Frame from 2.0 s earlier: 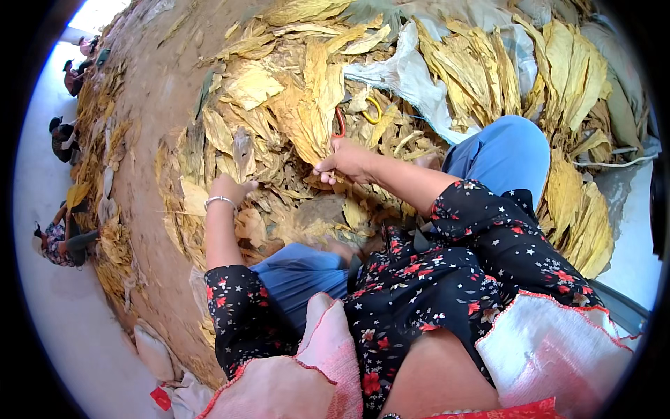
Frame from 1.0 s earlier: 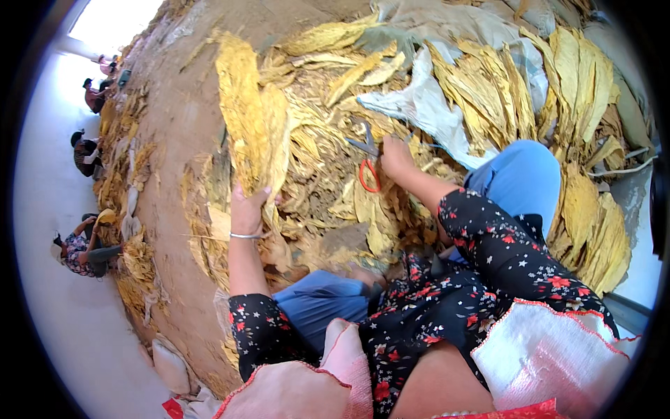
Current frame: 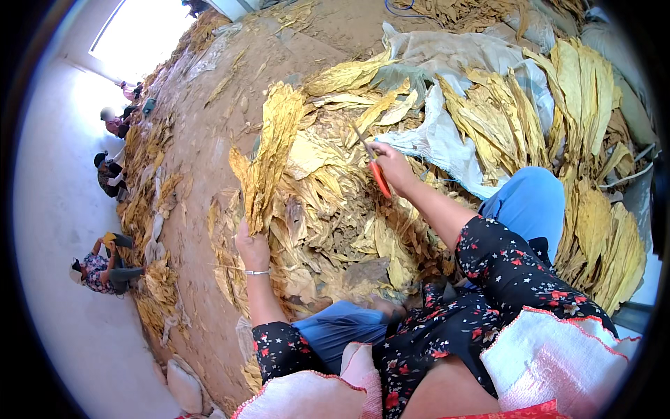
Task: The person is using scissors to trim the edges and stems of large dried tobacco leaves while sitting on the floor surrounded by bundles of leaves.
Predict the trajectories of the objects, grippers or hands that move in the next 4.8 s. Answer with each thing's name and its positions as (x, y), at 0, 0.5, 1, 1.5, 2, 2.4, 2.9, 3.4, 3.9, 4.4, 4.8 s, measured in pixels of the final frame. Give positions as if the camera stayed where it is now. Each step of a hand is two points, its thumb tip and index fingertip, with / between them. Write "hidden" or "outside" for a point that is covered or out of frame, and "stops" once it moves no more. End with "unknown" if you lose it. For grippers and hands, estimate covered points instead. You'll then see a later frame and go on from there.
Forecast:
orange-handled scissors: (374, 164) (363, 156) (361, 151) (392, 91) (394, 132) (413, 90) (384, 164) (383, 158) (393, 133) (390, 176) (391, 183)
long yellow tobacco leaf: (270, 155) (262, 151) (276, 153) (272, 154) (277, 152) (268, 183) (290, 188) (287, 179) (285, 178) (277, 175) (269, 175)
left hand: (255, 231)/(254, 210) (240, 235)/(233, 212) (245, 231)/(243, 208) (235, 237)/(231, 210) (235, 239)/(230, 209) (229, 249)/(223, 218) (253, 227)/(253, 207) (245, 240)/(244, 210) (240, 245)/(234, 214) (235, 243)/(226, 214) (230, 248)/(218, 220)
right hand: (375, 161)/(368, 149) (353, 153)/(344, 151) (342, 158)/(342, 155) (375, 78)/(379, 93) (379, 139)/(378, 147) (398, 92)/(406, 96) (373, 182)/(385, 168) (364, 168)/(374, 159) (378, 140)/(389, 149) (378, 190)/(388, 190) (387, 199)/(389, 184)

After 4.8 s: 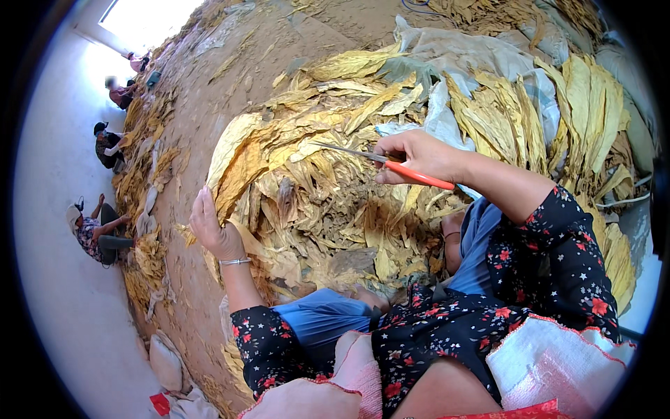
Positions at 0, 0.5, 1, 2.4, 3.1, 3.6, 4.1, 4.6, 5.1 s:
orange-handled scissors: (387, 163) (387, 158) (383, 152) (414, 141) (403, 146) (400, 157) (400, 164) (408, 119) (413, 112)
long yellow tobacco leaf: (264, 147) (268, 144) (264, 142) (262, 154) (278, 165) (289, 168) (294, 169) (260, 146) (234, 164)
left hand: (217, 218)/(207, 187) (218, 216)/(208, 187) (219, 210)/(206, 188) (214, 211)/(193, 200) (217, 213)/(205, 195) (225, 210)/(211, 193) (230, 211)/(221, 190) (233, 215)/(227, 188) (258, 201)/(258, 192)
right hand: (381, 182)/(385, 167) (381, 170)/(383, 157) (380, 158)/(380, 144) (406, 168)/(403, 150) (392, 159)/(395, 135) (400, 164)/(393, 141) (395, 177)/(393, 157) (395, 131)/(407, 124) (394, 123)/(402, 122)

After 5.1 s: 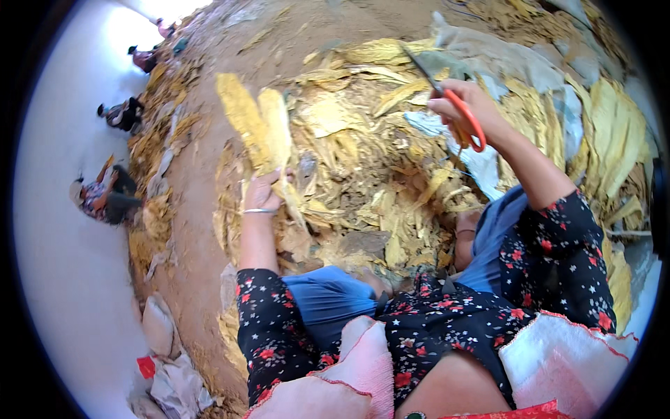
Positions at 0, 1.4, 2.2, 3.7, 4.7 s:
orange-handled scissors: (448, 98) (369, 120) (546, 128) (427, 106) (421, 112)
long yellow tobacco leaf: (260, 131) (329, 86) (516, 91) hidden hidden
left hand: (279, 169)/(280, 162) (343, 108)/(352, 101) (363, 125)/(375, 129) (247, 198)/(234, 191) (295, 173)/(288, 191)
right hand: (430, 106)/(436, 107) (366, 135)/(361, 111) (541, 130)/(545, 118) (413, 110)/(404, 105) (408, 127)/(408, 121)

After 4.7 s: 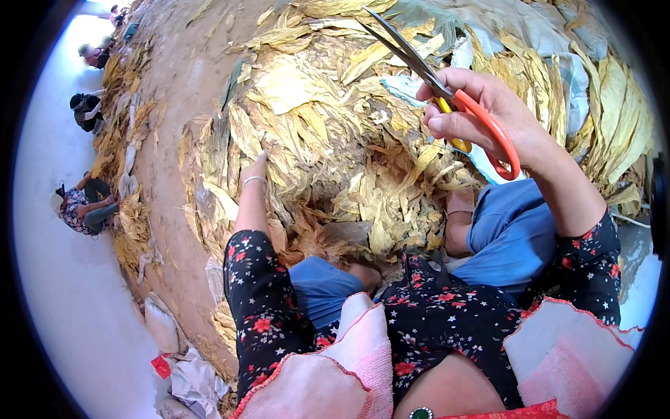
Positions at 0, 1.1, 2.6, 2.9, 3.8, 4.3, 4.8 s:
orange-handled scissors: (450, 98) (470, 102) (462, 108) (447, 113) (469, 96) (461, 104) (465, 102)
large bunch of tobacco leaves: (288, 96) (288, 96) (251, 91) (209, 100) (309, 12) (328, 11) (316, 10)
left hand: (263, 151)/(258, 171) (312, 128)/(310, 148) (217, 135)/(222, 136) (185, 110)/(192, 113) (291, 47)/(252, 27) (302, 57)/(284, 30) (317, 68)/(306, 44)
right hand: (432, 121)/(428, 107) (451, 119)/(448, 104) (453, 134)/(448, 114) (452, 131)/(447, 109) (462, 128)/(454, 101) (453, 134)/(448, 110) (453, 131)/(448, 111)

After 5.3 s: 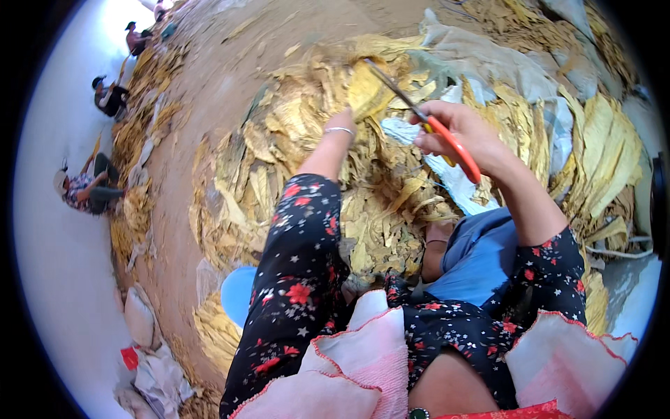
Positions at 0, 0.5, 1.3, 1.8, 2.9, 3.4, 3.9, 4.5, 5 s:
orange-handled scissors: (429, 123) (434, 122) (422, 126) (427, 119) (432, 114) (435, 114) (407, 155) (423, 157) (442, 135)
large bunch of tobacco leaves: (354, 89) (362, 65) (376, 74) (355, 83) (376, 117) (360, 123) (361, 122) (366, 118) (372, 125)
left hand: (348, 119)/(348, 100) (356, 112)/(353, 86) (362, 133)/(346, 109) (349, 136)/(330, 125) (373, 165)/(357, 156) (347, 163)/(342, 168) (356, 173)/(345, 173) (330, 152)/(349, 157) (322, 160)/(337, 163)
right hand: (418, 142)/(417, 126) (421, 143)/(418, 129) (412, 147)/(411, 133) (419, 138)/(417, 125) (424, 130)/(428, 121) (427, 129)/(430, 121) (406, 161)/(410, 156) (426, 163)/(427, 162) (433, 145)/(437, 143)

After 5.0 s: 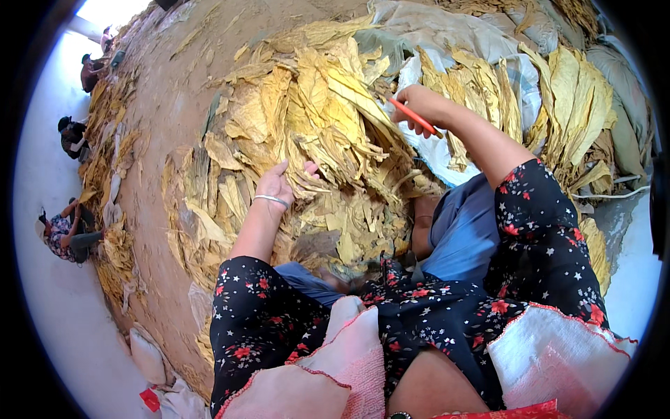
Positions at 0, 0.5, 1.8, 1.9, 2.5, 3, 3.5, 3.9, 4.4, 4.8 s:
orange-handled scissors: (402, 108) (330, 155) (330, 129) (337, 122) (367, 101) (362, 98) (365, 115) (364, 138) (347, 111) (361, 99)
small handful of crumpled tobacco leaves: hidden (278, 120) (258, 119) (232, 117) (261, 132) (274, 129) (253, 134) (266, 134) (249, 94) (297, 104)
left hand: (284, 160)/(300, 160) (308, 159)/(313, 150) (277, 147)/(283, 144) (250, 149)/(256, 145) (296, 156)/(298, 159) (338, 159)/(327, 165) (279, 156)/(281, 159) (320, 155)/(326, 160) (271, 123)/(271, 115) (296, 160)/(291, 171)
right hand: (395, 120)/(398, 118) (330, 177)/(325, 163) (327, 152)/(327, 139) (332, 140)/(332, 127) (361, 120)/(359, 107) (360, 117)/(358, 104) (366, 124)/(367, 116) (364, 152)/(360, 139) (336, 134)/(338, 121) (352, 123)/(352, 112)

